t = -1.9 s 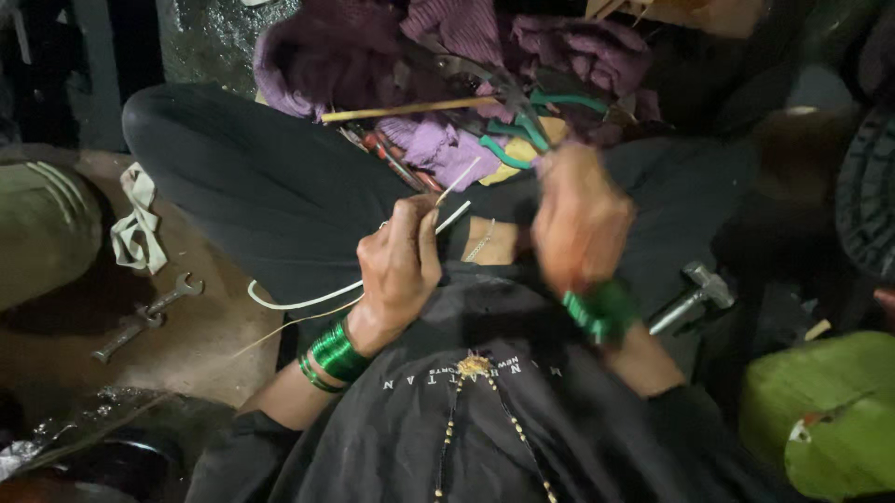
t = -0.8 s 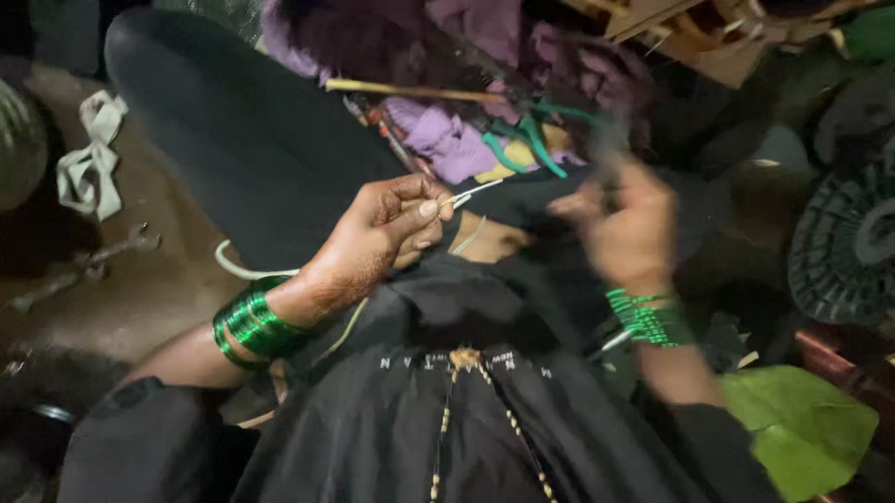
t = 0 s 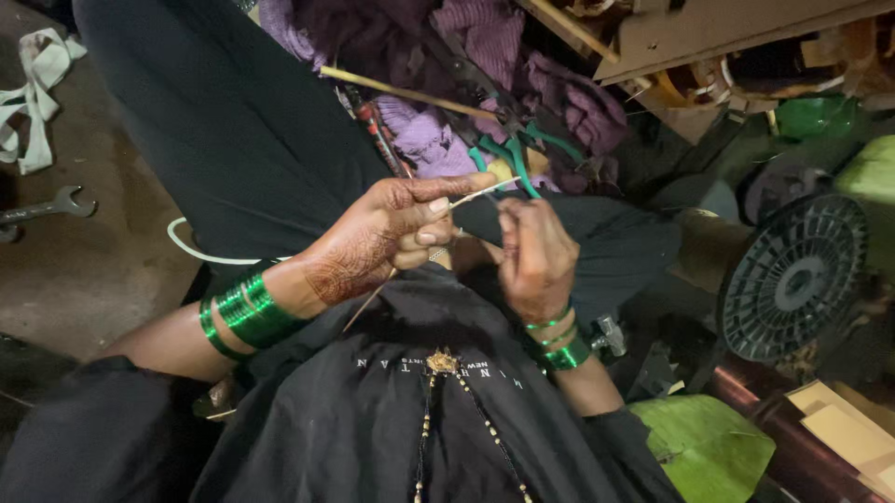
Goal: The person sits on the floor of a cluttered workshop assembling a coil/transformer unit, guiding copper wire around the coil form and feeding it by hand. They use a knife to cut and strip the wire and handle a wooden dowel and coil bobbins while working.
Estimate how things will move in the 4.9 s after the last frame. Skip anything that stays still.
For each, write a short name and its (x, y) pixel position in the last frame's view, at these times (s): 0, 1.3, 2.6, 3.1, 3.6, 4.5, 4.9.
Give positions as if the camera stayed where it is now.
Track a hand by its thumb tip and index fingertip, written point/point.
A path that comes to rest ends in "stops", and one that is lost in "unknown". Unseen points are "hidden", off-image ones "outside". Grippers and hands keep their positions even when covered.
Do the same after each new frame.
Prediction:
knife: (496, 205) hidden hidden (475, 140) stops
long paper-covered wire: (366, 305) (405, 280) (450, 330) (497, 354) (551, 95) (417, 195) (434, 203)
yellow paper sleeve tube: (410, 94) (410, 94) (410, 94) (410, 94) (410, 94) (424, 89) (377, 45)
white flexible sleeving: (259, 261) (396, 232) (313, 248) stops
left hand: (446, 212)/(481, 190) (403, 181)/(433, 186) (535, 167)/(551, 168) unknown
right hand: (513, 224)/(514, 218) (559, 151)/(590, 124) (514, 226)/(474, 213) (594, 161)/(577, 159) (685, 275)/(696, 243) (416, 197)/(420, 187) (447, 159)/(449, 136)

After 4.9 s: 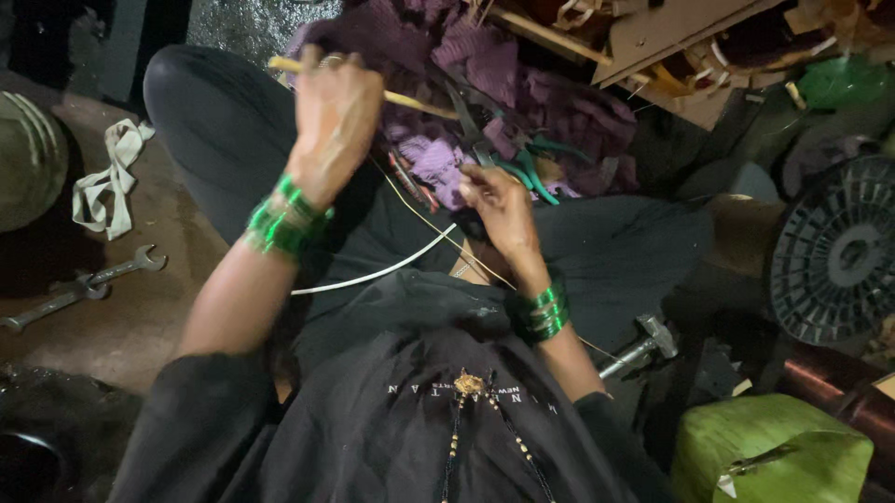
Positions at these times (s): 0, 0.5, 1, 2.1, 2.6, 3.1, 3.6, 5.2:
long paper-covered wire: (468, 254) (468, 254) (468, 254) (415, 179) (483, 161) (500, 152) (512, 156) hidden
yellow paper sleeve tube: (380, 95) (542, 63) (549, 42) (637, 184) hidden hidden hidden hidden
left hand: (373, 93)/(374, 95) (438, 13)/outside (442, 13)/outside (386, 88)/(383, 45) (480, 165)/(507, 78) (493, 178)/(533, 86) (508, 181)/(556, 90) unknown
right hand: (460, 188)/(459, 165) (562, 67)/(553, 50) (573, 49)/(569, 28) (642, 172)/(640, 140) unknown

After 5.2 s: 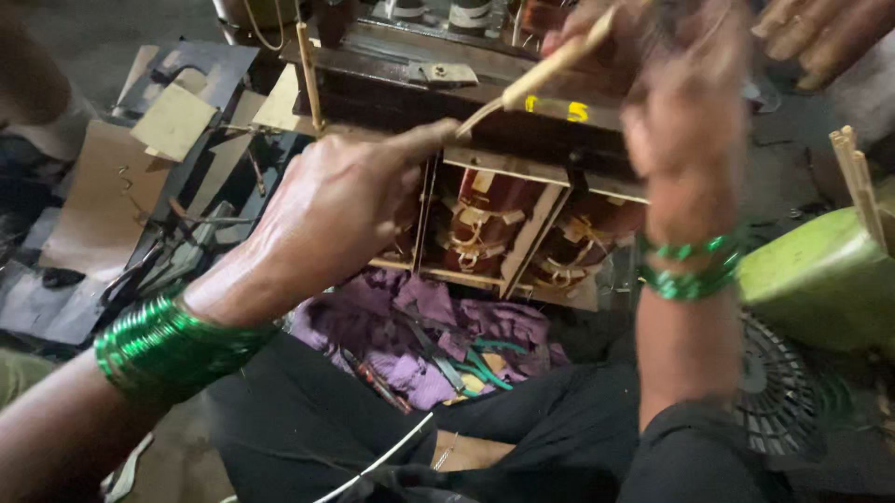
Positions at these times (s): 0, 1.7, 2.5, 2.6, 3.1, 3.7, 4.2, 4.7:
long paper-covered wire: (468, 123) hidden (535, 301) (540, 300) (538, 301) (539, 299) (537, 319) (544, 341)
yellow paper sleeve tube: (594, 35) hidden (458, 287) (462, 288) (461, 291) (460, 289) (450, 320) (456, 352)
right hand: (638, 32)/(632, 23) (524, 264)/(534, 253) (495, 295)/(500, 285) (486, 299)/(496, 286) (458, 294)/(463, 289) (459, 293)/(465, 286) (448, 325)/(457, 315) (451, 354)/(455, 344)

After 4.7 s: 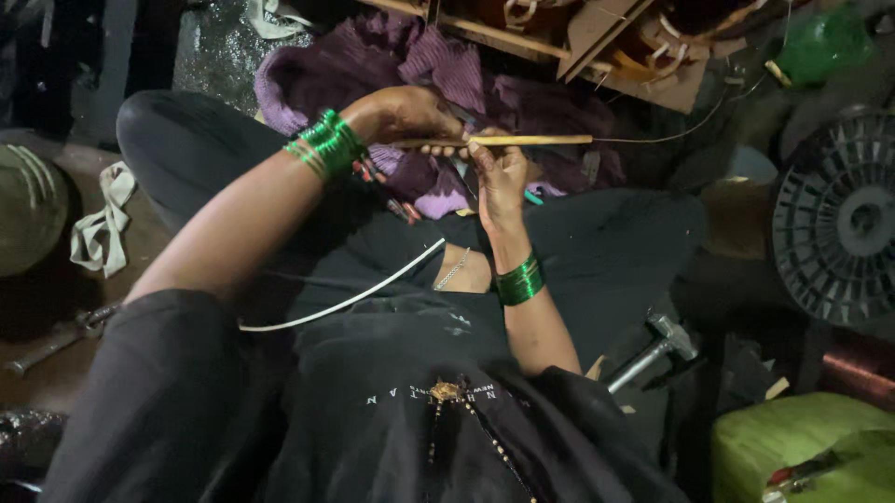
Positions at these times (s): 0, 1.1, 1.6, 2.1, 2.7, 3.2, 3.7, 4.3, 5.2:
knife: (464, 172) (464, 172) (464, 172) (464, 172) (464, 172) (464, 172) (460, 164) (456, 157) (414, 177)
long paper-covered wire: (608, 140) (613, 136) (688, 245) (565, 309) (448, 117) (346, 152) (375, 223) (348, 214) (395, 196)
yellow paper sleeve tube: (482, 141) (469, 149) (504, 169) (510, 149) (504, 121) (542, 140) (439, 180) (403, 80) (432, 76)
left hand: (463, 135)/(457, 152) (464, 152)/(466, 168) (500, 154)/(496, 172) (505, 122)/(514, 136) (402, 134)/(408, 102) (78, 238)/(57, 206) (340, 269)/(357, 222) (345, 229)/(357, 185) (391, 213)/(404, 171)
right hand: (474, 143)/(482, 128) (519, 148)/(526, 136) (536, 186)/(552, 181) (514, 184)/(515, 180) (525, 145)/(512, 116) (586, 152)/(555, 133) (455, 174)/(437, 161) (459, 173)/(461, 160) (432, 188)/(427, 177)

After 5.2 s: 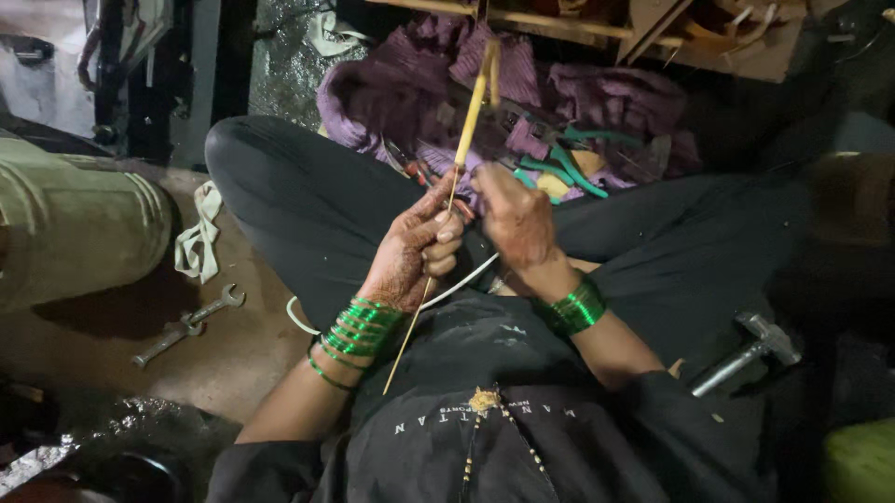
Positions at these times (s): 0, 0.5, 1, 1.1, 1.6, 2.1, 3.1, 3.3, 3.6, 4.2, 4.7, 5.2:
knife: (468, 182) (461, 193) (457, 195) (457, 195) (479, 190) (478, 184) (533, 166) (534, 170) (535, 177) (546, 171) (548, 172) (556, 174)
long paper-covered wire: (450, 203) (458, 207) (460, 202) (460, 204) (458, 203) (460, 205) (463, 230) (463, 243) (473, 248) (485, 255) stops
yellow paper sleeve tube: (482, 77) (513, 73) (501, 96) (513, 85) (522, 92) (525, 99) (539, 142) (534, 148) (533, 160) (541, 163) (544, 164) (559, 156)
left hand: (447, 220)/(458, 176) (458, 224)/(468, 177) (457, 214)/(470, 176) (456, 212)/(469, 174) (455, 210)/(473, 179) (454, 211)/(474, 180) (460, 233)/(479, 210) (479, 226)/(482, 219) (486, 222)/(483, 228) (493, 227)/(502, 234) (493, 236)/(510, 255) (469, 223)/(459, 226)
right hand: (488, 192)/(482, 181) (496, 202)/(489, 196) (505, 199)/(490, 190) (504, 201)/(490, 187) (491, 212)/(481, 187) (490, 203)/(483, 183) (508, 170)/(502, 167) (504, 176)/(501, 174) (515, 185)/(508, 186) (533, 190)/(520, 188) (537, 190)/(526, 187) (546, 185)/(536, 181)

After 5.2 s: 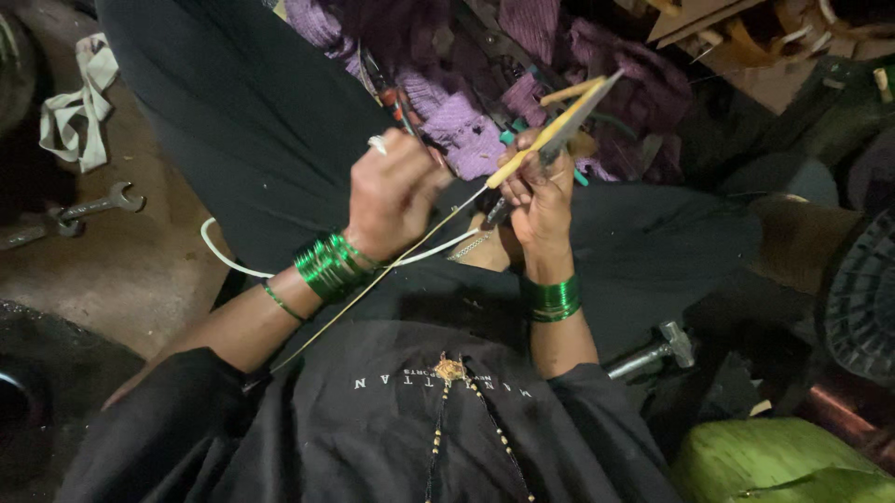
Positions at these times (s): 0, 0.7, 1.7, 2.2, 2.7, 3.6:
knife: (550, 147) (577, 154) (464, 188) (465, 183) (485, 164) (487, 197)
long paper-covered wire: (450, 217) (449, 227) (457, 179) (458, 175) (459, 174) (341, 232)
yellow paper sleeve tube: (557, 126) (637, 96) (543, 62) (552, 73) (545, 64) (581, 58)
left hand: (445, 179)/(433, 179) (467, 212)/(495, 227) (434, 190)/(449, 189) (448, 182)/(452, 204) (443, 187)/(449, 191) (440, 179)/(439, 176)
right hand: (534, 155)/(524, 147) (554, 177)/(552, 150) (479, 192)/(478, 184) (477, 191)/(476, 186) (486, 193)/(483, 184) (494, 184)/(490, 173)

